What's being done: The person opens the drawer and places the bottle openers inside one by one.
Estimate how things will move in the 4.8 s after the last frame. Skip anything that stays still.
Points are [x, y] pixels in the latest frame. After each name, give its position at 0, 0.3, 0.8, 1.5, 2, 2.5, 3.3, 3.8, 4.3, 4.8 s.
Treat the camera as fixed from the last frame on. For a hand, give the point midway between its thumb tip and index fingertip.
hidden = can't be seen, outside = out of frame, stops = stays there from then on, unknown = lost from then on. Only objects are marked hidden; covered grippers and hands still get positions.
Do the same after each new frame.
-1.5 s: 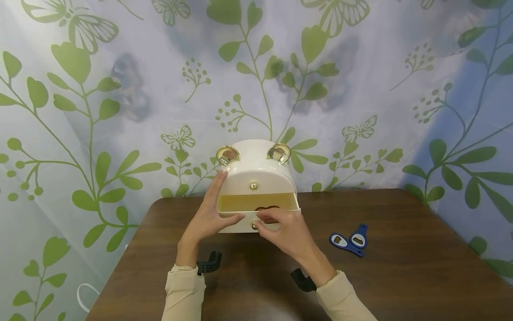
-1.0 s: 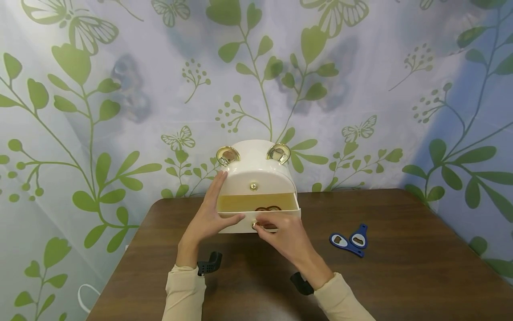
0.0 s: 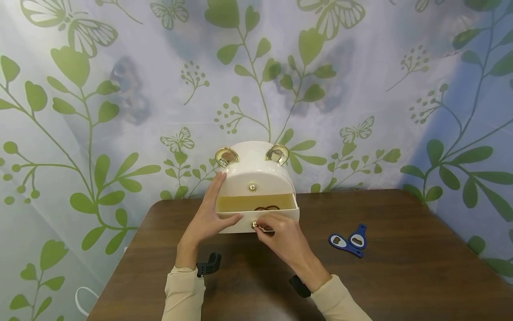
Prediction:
white rectangular middle drawer with gold knob: [256, 219] [255, 218] [255, 215] [254, 209] stops
right hand: [259, 229] [259, 226] [259, 222] [260, 215] [259, 212] [259, 212] [260, 225] stops

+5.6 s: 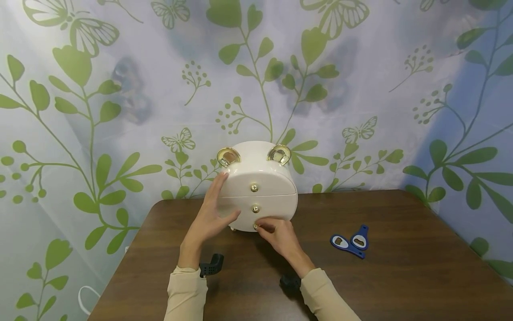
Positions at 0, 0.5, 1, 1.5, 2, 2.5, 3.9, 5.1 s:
white rounded bottom drawer with gold knob: [256, 226] [256, 226] [256, 226] [256, 225] [256, 225] [256, 228] [258, 245] [259, 243]
right hand: [259, 228] [259, 228] [259, 228] [259, 232] [258, 228] [257, 232] [260, 250] [315, 213]

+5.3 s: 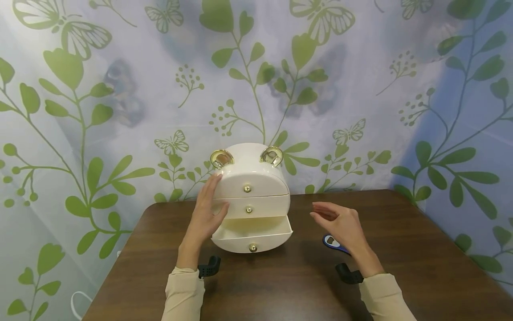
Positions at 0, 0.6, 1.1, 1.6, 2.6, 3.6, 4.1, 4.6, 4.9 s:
blue bottle opener: [337, 246] [337, 246] [334, 244] [334, 242] [334, 241] [327, 223] [320, 216] [307, 215] [297, 213]
right hand: [317, 211] [330, 221] [333, 235] [333, 241] [331, 240] [323, 222] [315, 216] [301, 214] [292, 213]

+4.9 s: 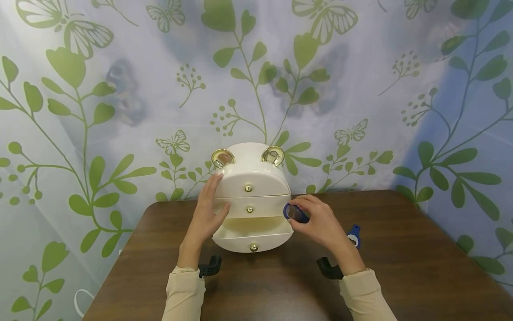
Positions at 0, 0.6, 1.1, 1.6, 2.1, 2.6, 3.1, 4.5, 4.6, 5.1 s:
blue bottle opener: [298, 213] [277, 218] [267, 223] [268, 225] [255, 232] [248, 234] stops
right hand: [293, 213] [271, 218] [262, 223] [263, 225] [263, 226] [267, 222] [275, 218] [305, 212] [309, 211] [329, 208]

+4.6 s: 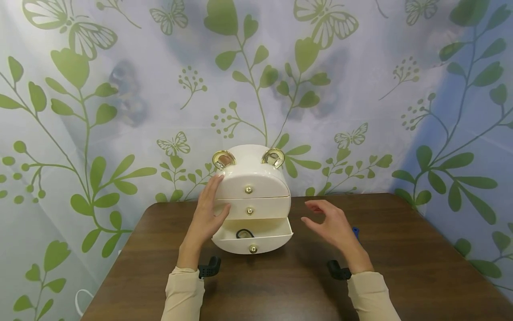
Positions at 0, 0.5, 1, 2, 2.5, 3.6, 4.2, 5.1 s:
blue bottle opener: [354, 236] [354, 236] [354, 236] [349, 238] [350, 238] [350, 236] [347, 234] [344, 226]
right hand: [309, 213] [328, 211] [339, 215] [347, 233] [349, 235] [355, 237] [354, 236] [349, 228]

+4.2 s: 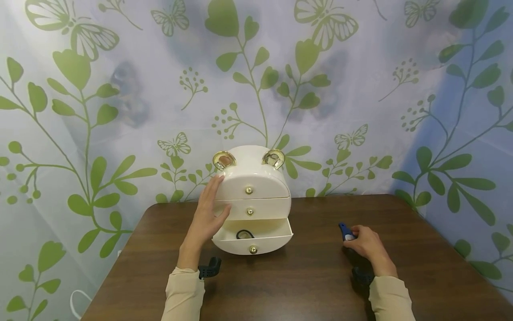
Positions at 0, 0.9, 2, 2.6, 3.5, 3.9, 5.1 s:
blue bottle opener: [347, 235] [344, 227] [321, 208] [303, 209] [278, 224] [275, 231] [256, 231]
right hand: [354, 237] [349, 229] [325, 210] [307, 213] [283, 228] [278, 234] [272, 233]

